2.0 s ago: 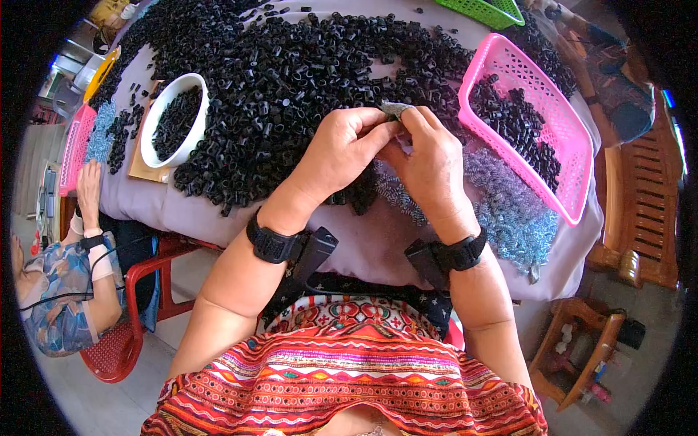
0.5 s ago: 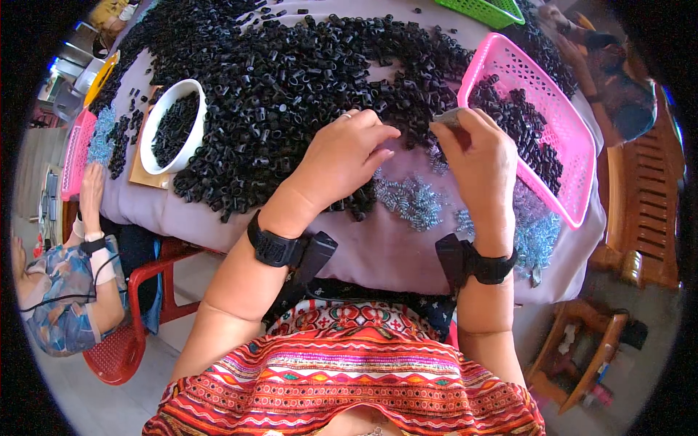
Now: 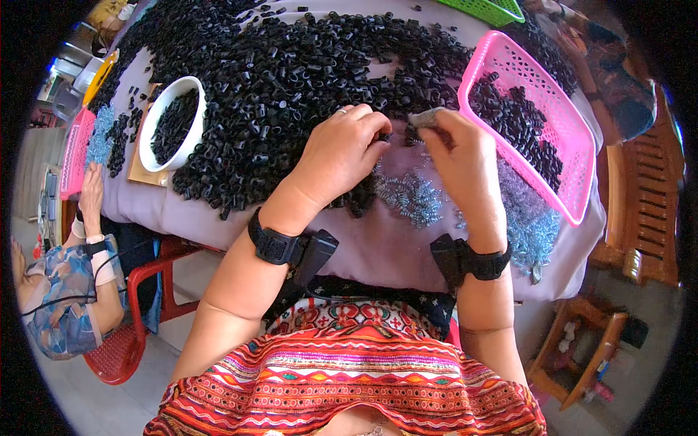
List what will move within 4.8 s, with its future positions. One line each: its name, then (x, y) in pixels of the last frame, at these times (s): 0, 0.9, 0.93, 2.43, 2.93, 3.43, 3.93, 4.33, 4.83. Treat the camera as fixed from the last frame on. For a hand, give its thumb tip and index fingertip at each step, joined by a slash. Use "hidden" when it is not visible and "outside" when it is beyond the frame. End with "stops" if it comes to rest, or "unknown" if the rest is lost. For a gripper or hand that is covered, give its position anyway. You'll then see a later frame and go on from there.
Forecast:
small black plastic clip piece: (383, 136) (381, 134) (380, 131) (394, 128) (390, 121) (390, 127) stops
left hand: (382, 145)/(388, 126) (381, 141)/(379, 128) (380, 139)/(379, 127) (387, 137)/(394, 122) (387, 129)/(389, 119) (385, 133)/(388, 125) (392, 138)/(393, 129) stops
right hand: (424, 136)/(430, 132) (426, 155)/(426, 143) (427, 152)/(426, 141) (426, 124)/(431, 122) (411, 145)/(414, 137) (407, 129)/(418, 124) (406, 128)/(414, 129) (404, 130)/(411, 130) (402, 131)/(404, 124)

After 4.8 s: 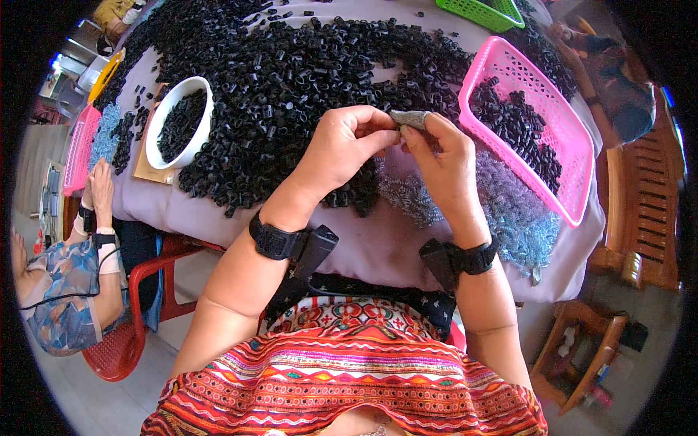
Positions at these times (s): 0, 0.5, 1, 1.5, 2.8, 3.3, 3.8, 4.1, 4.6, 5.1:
small black plastic clip piece: (398, 129) (403, 128) (407, 129) (402, 130) (519, 121) hidden hidden hidden hidden hidden
left hand: (397, 136)/(401, 129) (396, 132)/(401, 127) (406, 137)/(412, 135) (397, 135)/(410, 137) (384, 126)/(379, 122) (377, 154)/(367, 144) (370, 150)/(367, 140) (366, 158)/(367, 144) (371, 136)/(370, 130) (392, 155)/(397, 136)
right hand: (405, 133)/(407, 127) (388, 150)/(397, 116) (397, 148)/(406, 119) (387, 152)/(401, 126) (489, 106)/(513, 89) (474, 116)/(488, 112) (414, 154)/(414, 142) (423, 150)/(419, 144) (403, 146)/(405, 136) (401, 145)/(404, 133)

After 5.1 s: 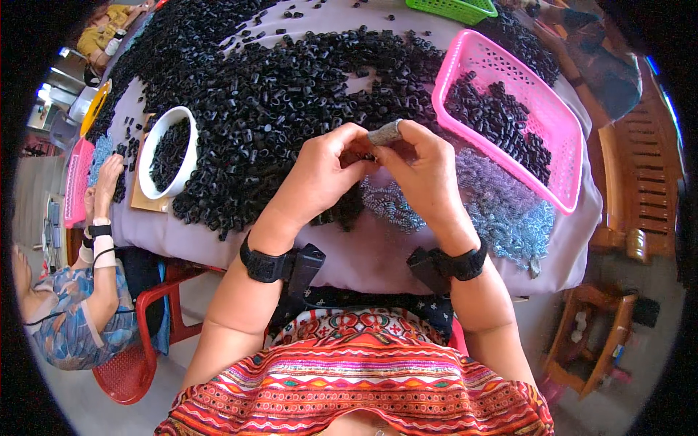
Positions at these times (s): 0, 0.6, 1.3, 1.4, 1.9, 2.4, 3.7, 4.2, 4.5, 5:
small black plastic clip piece: (369, 157) (365, 147) (364, 151) (366, 152) (368, 157) (370, 158) (355, 119) (347, 114) stops
left hand: (372, 163)/(374, 144) (365, 157)/(369, 142) (367, 160)/(370, 144) (368, 159)/(370, 144) (367, 165)/(371, 145) (369, 166)/(375, 143) (358, 129)/(359, 124) (350, 119)/(353, 116) stops
right hand: (379, 152)/(382, 140) (390, 147)/(396, 140) (382, 152)/(387, 143) (382, 151)/(386, 140) (382, 152)/(382, 138) (379, 153)/(378, 135) (385, 153)/(376, 132) (388, 155)/(379, 134) (397, 143)/(395, 126) (388, 147)/(387, 137)

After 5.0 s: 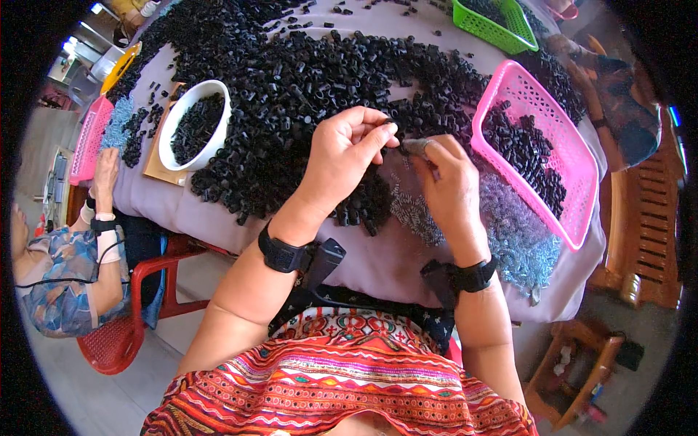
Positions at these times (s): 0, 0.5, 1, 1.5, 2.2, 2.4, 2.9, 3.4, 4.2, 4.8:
small black plastic clip piece: (389, 121) (386, 124) (403, 130) (425, 146) (408, 163) (412, 162) (419, 153) (419, 151) hidden hidden
left hand: (393, 128)/(393, 124) (387, 131)/(388, 126) (405, 136)/(403, 132) (416, 156)/(416, 146) (411, 174)/(412, 161) (411, 174)/(410, 164) (408, 156)/(412, 153) (416, 159)/(417, 158) (402, 151)/(401, 146) (401, 169)/(413, 152)
right hand: (421, 161)/(422, 152) (407, 168)/(408, 157) (414, 168)/(417, 150) (440, 148)/(435, 138) (423, 163)/(427, 163) (422, 165)/(424, 165) (406, 170)/(416, 137) (405, 172)/(415, 142) (514, 142)/(533, 125) (443, 167)/(446, 163)

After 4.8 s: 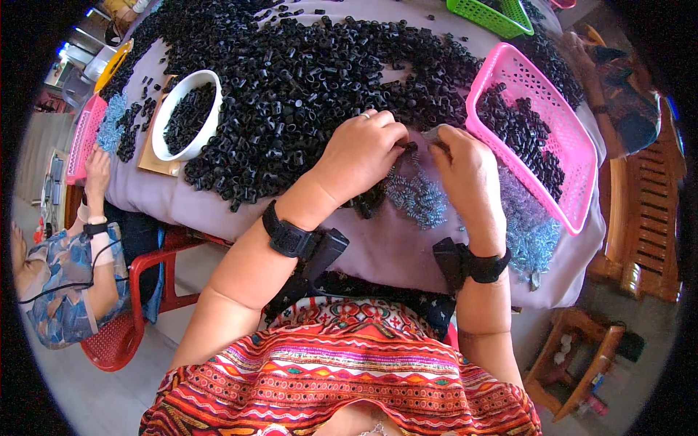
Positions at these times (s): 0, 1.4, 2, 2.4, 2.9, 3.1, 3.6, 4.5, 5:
small black plastic clip piece: (411, 146) (401, 140) (396, 133) (415, 137) (413, 142) (415, 145) (415, 148) hidden hidden
left hand: (395, 151)/(407, 133) (399, 149)/(405, 126) (397, 142)/(398, 132) (408, 138)/(410, 132) (417, 152)/(420, 148) (417, 155)/(418, 152) (413, 149)/(418, 149) (371, 89)/(380, 90) (376, 90)/(382, 92)
right hand: (438, 147)/(441, 144) (433, 160)/(427, 143) (436, 156)/(431, 138) (431, 131)/(435, 116) (424, 132)/(427, 120) (427, 131)/(430, 118) (421, 136)/(420, 125) (401, 151)/(402, 137) (401, 152)/(403, 141)

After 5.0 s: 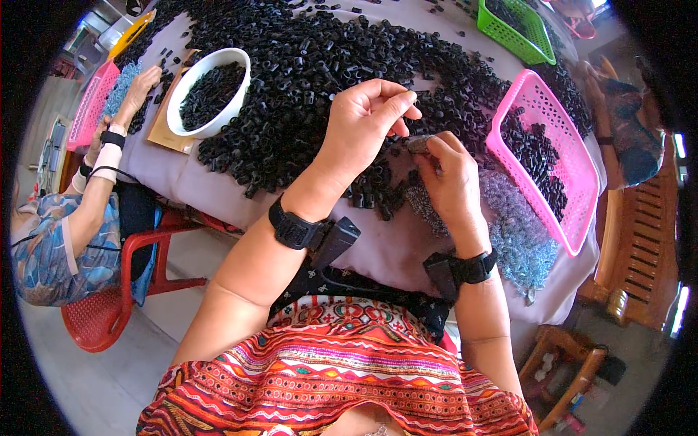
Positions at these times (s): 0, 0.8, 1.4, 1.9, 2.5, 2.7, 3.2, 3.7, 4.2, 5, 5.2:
small black plastic clip piece: hidden hidden (443, 139) (441, 140) (436, 137) (430, 131) (441, 138) (443, 141) (534, 142) hidden hidden
left hand: (411, 96)/(414, 99) (413, 98)/(416, 101) (437, 143)/(442, 141) (436, 142)/(440, 144) (435, 135)/(440, 145) (428, 131)/(433, 139) (440, 143)/(443, 151) (444, 146)/(444, 156) (422, 116)/(419, 125) (411, 162)/(417, 149) (408, 159)/(414, 147)
right hand: (420, 159)/(424, 148) (415, 159)/(424, 145) (452, 134)/(454, 129) (448, 141)/(449, 143) (443, 139)/(449, 141) (423, 150)/(438, 139) (420, 157)/(440, 133) (419, 161)/(437, 141) (511, 131)/(535, 117) (437, 164)/(443, 157) (430, 171)/(438, 159)

